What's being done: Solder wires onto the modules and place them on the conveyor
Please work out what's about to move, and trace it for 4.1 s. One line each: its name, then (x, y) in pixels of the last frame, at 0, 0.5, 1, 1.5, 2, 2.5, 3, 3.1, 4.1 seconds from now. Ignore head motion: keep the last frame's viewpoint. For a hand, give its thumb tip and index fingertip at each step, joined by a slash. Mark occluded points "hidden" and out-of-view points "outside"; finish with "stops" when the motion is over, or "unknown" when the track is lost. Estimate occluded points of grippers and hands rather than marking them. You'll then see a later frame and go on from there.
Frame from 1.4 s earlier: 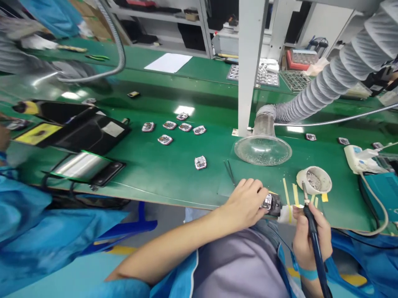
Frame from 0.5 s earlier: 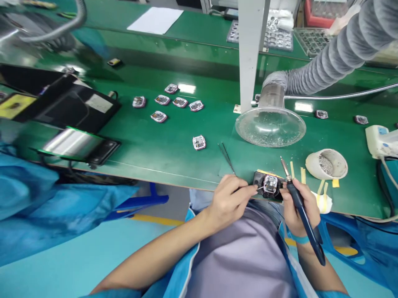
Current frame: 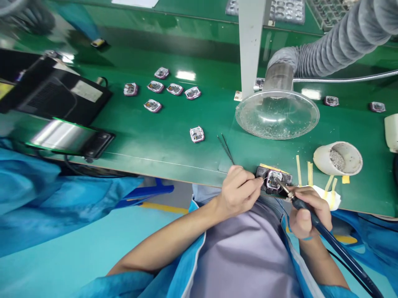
blue soldering iron: (318, 225) (317, 224) (321, 222) (301, 211) (303, 209) (306, 208) (306, 208) (306, 209) (323, 232)
black tweezers: (226, 150) (226, 150) (226, 150) (225, 152) (235, 154) (261, 180) (265, 180) (265, 181) (260, 186)
thin solder wire: (262, 181) (264, 178) (264, 182) (247, 182) (247, 182) hidden hidden hidden hidden
left hand: (258, 181)/(263, 184) (258, 180)/(263, 184) (259, 183)/(263, 184) (216, 151)/(219, 152) (235, 162)/(236, 163) (264, 177)/(268, 175) (265, 177)/(270, 177) (265, 177)/(269, 178) (263, 179)/(269, 182)
right hand: (298, 208)/(296, 196) (295, 205)/(294, 193) (303, 206)/(298, 193) (281, 200)/(301, 173) (284, 196)/(303, 172) (283, 199)/(303, 175) (284, 200)/(302, 174) (283, 201)/(302, 175) (292, 206)/(291, 193)

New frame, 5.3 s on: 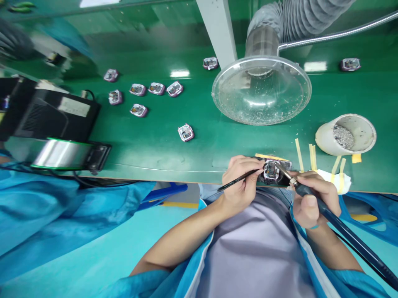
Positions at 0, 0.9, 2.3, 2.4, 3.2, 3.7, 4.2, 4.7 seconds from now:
blue soldering iron: (331, 218) (327, 221) (326, 203) (324, 201) (307, 198) (306, 200) (309, 199) (319, 200)
black tweezers: (240, 179) (247, 192) (230, 144) stops
small pink square module: (271, 170) (271, 170) (281, 174) (271, 175) (184, 58) (174, 58) (148, 58) (148, 58)
small pink square module: (210, 63) (210, 63) (210, 63) (210, 63) (197, 69) (195, 71) (186, 92) (275, 166)
left hand: (260, 168)/(263, 168) (260, 172)/(267, 173) (279, 173)/(279, 164) (266, 171)/(269, 166) (203, 73)/(198, 65) (208, 78)/(197, 72) (197, 97)/(190, 82) (277, 176)/(280, 154)
right hand: (304, 195)/(299, 179) (292, 195)/(292, 181) (306, 179)/(323, 158) (304, 179)/(324, 163) (286, 175)/(306, 163) (286, 174)/(304, 162) (288, 176)/(307, 165) (298, 178)/(315, 163)

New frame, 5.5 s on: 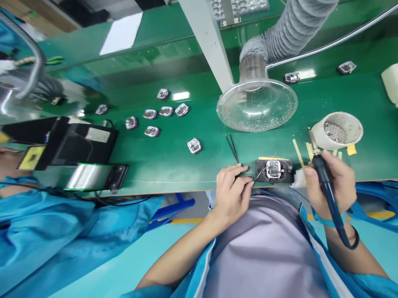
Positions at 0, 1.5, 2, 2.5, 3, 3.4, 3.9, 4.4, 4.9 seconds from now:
blue soldering iron: (328, 189) (324, 201) (327, 194) (324, 201) (324, 193) (323, 193) (293, 192) (305, 188) (303, 186)
black tweezers: (233, 148) (233, 148) (233, 148) (233, 148) (233, 148) (233, 148) (233, 148) (224, 157) (240, 164)
thin solder wire: (256, 177) (262, 171) (270, 173) (265, 170) (268, 178) (262, 186) stops
left hand: (249, 182)/(251, 181) (257, 175)/(262, 176) (265, 179)/(271, 182) (261, 173)/(265, 176) (265, 185)/(268, 185) (225, 152)/(235, 143) (219, 152)/(221, 155) (241, 163)/(243, 162) (258, 167)/(261, 164)
right hand: (301, 171)/(324, 153) (296, 185)/(295, 176) (306, 181)/(301, 172) (295, 184)/(295, 175) (305, 182)/(301, 171) (299, 181)/(299, 169) (273, 197)/(284, 162) (283, 180)/(298, 150) (283, 185)/(294, 154)

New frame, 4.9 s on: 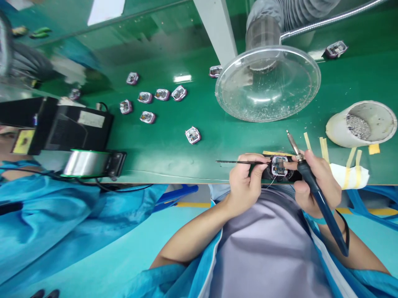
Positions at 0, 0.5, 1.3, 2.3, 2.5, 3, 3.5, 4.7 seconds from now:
blue soldering iron: (316, 192) (312, 194) (333, 209) (332, 191) (338, 193) (338, 196) (336, 204) (340, 203)
black tweezers: (243, 162) (243, 163) (249, 168) (244, 170) (241, 169) (243, 165) (248, 171) (247, 174)
right hand: (291, 187)/(308, 152) (285, 189)/(306, 155) (309, 191)/(305, 172) (295, 172)/(315, 158) (301, 172)/(323, 156) (298, 175)/(320, 158) (303, 186)/(309, 178) (304, 182)/(313, 172)

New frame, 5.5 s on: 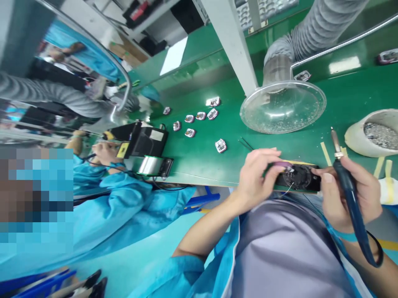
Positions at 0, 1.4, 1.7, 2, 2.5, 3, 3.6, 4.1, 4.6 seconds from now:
blue soldering iron: (351, 203) (336, 201) (337, 200) (343, 197) (380, 206) (341, 203) (362, 224) (356, 222) (355, 222)
thin solder wire: (285, 193) (285, 193) (285, 193) (286, 193) (287, 193) (288, 194) (286, 177) stops
small pink square module: (283, 166) hidden (191, 106) stops
small pink square module: (215, 102) hidden (226, 130) (294, 169) (296, 172) stops
right hand: (319, 176)/(343, 158) (312, 175)/(330, 161) (313, 176)/(329, 161) (316, 176)/(331, 159) (357, 182)/(388, 167) (312, 181)/(328, 164) (323, 199)/(322, 185) stops

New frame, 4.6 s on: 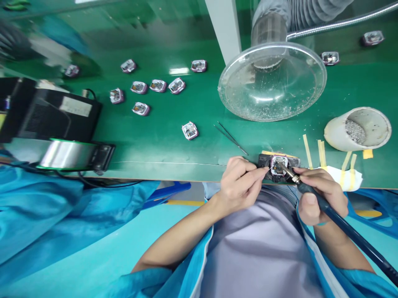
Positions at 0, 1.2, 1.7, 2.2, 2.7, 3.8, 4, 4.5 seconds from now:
blue soldering iron: (333, 214) (304, 196) (313, 191) (314, 193) (316, 194) (335, 213) (335, 212) (339, 208)
black tweezers: (231, 139) (230, 136) (239, 151) (242, 150) (242, 153) (249, 163) (249, 163) (242, 157)
thin solder wire: (270, 168) (267, 186) (267, 186) (267, 186) (267, 186) hidden hidden hidden
left hand: (260, 174)/(270, 173) (216, 145)/(222, 145) (256, 154)/(256, 152) (259, 155)/(259, 154) (260, 156)/(259, 154) (266, 162)/(268, 161) (265, 162)/(268, 161) (256, 161)/(258, 156)
right hand: (302, 192)/(303, 180) (278, 188)/(295, 163) (288, 187)/(311, 155) (285, 187)/(309, 156) (292, 189)/(311, 158) (302, 190)/(301, 179) (301, 190)/(300, 178) (312, 190)/(309, 176)

